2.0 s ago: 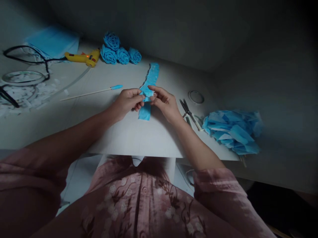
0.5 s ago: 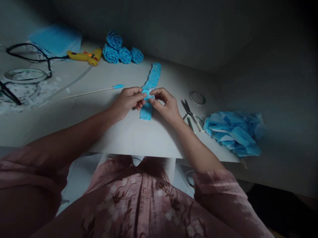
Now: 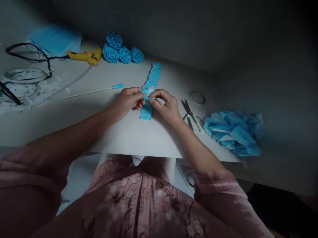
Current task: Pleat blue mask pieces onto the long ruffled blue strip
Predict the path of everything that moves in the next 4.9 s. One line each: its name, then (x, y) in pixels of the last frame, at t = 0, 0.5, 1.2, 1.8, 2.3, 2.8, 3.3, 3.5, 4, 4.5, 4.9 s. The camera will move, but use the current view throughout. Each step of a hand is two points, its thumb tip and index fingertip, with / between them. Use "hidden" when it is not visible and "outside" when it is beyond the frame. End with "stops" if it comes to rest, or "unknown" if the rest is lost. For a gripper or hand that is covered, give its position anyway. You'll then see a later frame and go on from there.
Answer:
right hand: (146, 99)/(150, 100) (146, 98)/(151, 92) (146, 97)/(149, 82) (151, 95)/(152, 96) (155, 94)/(151, 98) (150, 97)/(152, 95) (150, 97)/(151, 87) (156, 92)/(155, 81) (150, 93)/(150, 83) (151, 94)/(150, 85) (160, 84)/(159, 77)

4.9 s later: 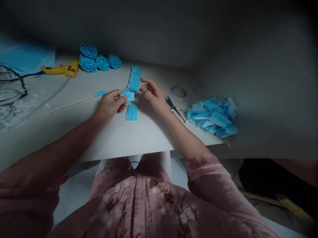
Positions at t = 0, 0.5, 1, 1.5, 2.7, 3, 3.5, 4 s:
pleated blue mask piece: (128, 97) (128, 95) (132, 97) (138, 107) (130, 91) (123, 86) (121, 86) (124, 88)
flat blue mask piece: hidden hidden hidden hidden hidden (175, 113) (165, 104) hidden
white-handled scissors: (174, 108) (174, 108) (174, 108) (174, 108) (173, 107) (169, 89) (188, 73) (149, 90)
thin white tape roll: (178, 92) (179, 92) (161, 90) (142, 97) (134, 87) (130, 80) (128, 78) (124, 77)
left hand: (129, 97)/(125, 99) (129, 96)/(125, 98) (131, 98)/(128, 100) (136, 108)/(133, 108) (129, 95)/(126, 96) (123, 87)/(120, 90) (121, 85)/(118, 88) (122, 90)/(120, 92)
right hand: (139, 85)/(138, 79) (183, 91)/(178, 88) (165, 94)/(162, 94) (151, 99)/(144, 95) (174, 110)/(176, 105) (163, 98)/(166, 82) (189, 64)/(175, 72) (142, 97)/(145, 86)

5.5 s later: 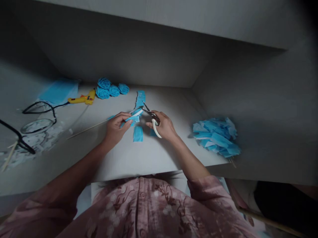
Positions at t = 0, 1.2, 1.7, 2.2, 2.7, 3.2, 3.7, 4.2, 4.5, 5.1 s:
pleated blue mask piece: (134, 117) (128, 114) (132, 121) (128, 113) (129, 115) (145, 139) (154, 163) stops
flat blue mask piece: (153, 132) (153, 132) (153, 132) (153, 132) (154, 132) (155, 140) (149, 140) (149, 141) (150, 140) (151, 139)
white-handled scissors: (153, 118) (167, 116) (165, 124) stops
thin white tape roll: (137, 112) (133, 109) (144, 122) (173, 115) (177, 114) stops
left hand: (131, 120)/(131, 122) (129, 115)/(127, 116) (133, 122)/(132, 119) (127, 114)/(123, 115) (130, 116)/(125, 118) (144, 142)/(142, 142) (150, 162)/(151, 166) (149, 161)/(150, 166) stops
right hand: (145, 123)/(149, 112) (168, 120)/(166, 113) (149, 119)/(145, 124) (168, 117)/(166, 116) (157, 128)/(152, 124) (158, 131)/(153, 129) (150, 135)/(147, 135) (150, 135)/(149, 137) (151, 133)/(150, 135) (151, 127)/(153, 130)

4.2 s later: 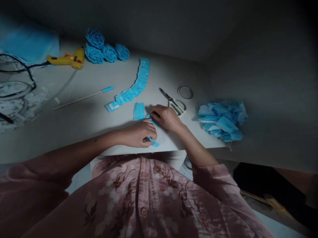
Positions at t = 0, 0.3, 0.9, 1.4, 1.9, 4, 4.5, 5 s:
pleated blue mask piece: (154, 142) (154, 142) (154, 141) (155, 140) (154, 137) (149, 112) (148, 111) (146, 106)
left hand: (149, 140)/(150, 145) (149, 141)/(150, 145) (149, 138)/(149, 143) (150, 137)/(151, 142) (150, 134)/(150, 139) (148, 113)/(144, 116) (149, 112)/(142, 114) (147, 107)/(141, 110)
right hand: (152, 114)/(150, 116) (152, 112)/(152, 113) (154, 105)/(155, 108) (156, 100)/(153, 100) (144, 100)/(145, 92) unknown

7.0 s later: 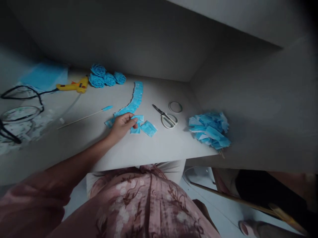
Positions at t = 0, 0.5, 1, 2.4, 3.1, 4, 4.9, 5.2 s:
left hand: (141, 119)/(135, 122) (141, 119)/(136, 123) (139, 120)/(135, 123) (139, 118)/(135, 122) (139, 121)/(134, 124) (137, 118)/(133, 124) (142, 123)/(140, 113) (142, 123)/(138, 121)

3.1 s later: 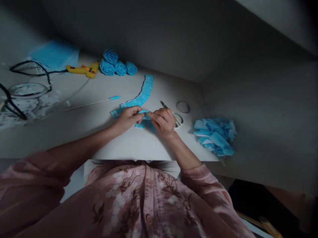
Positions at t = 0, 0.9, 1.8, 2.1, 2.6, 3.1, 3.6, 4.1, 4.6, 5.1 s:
left hand: (146, 115)/(141, 118) (145, 112)/(139, 117) (149, 117)/(147, 108) (149, 118)/(145, 115) (147, 115)/(140, 117) stops
right hand: (151, 116)/(146, 115) (148, 120)/(143, 114) (151, 112)/(150, 101) (149, 113)/(148, 101) (149, 114)/(147, 103) (149, 113)/(147, 103) (166, 105)/(163, 104) (167, 103)/(165, 103) (165, 106)/(163, 105) (166, 105)/(164, 105)

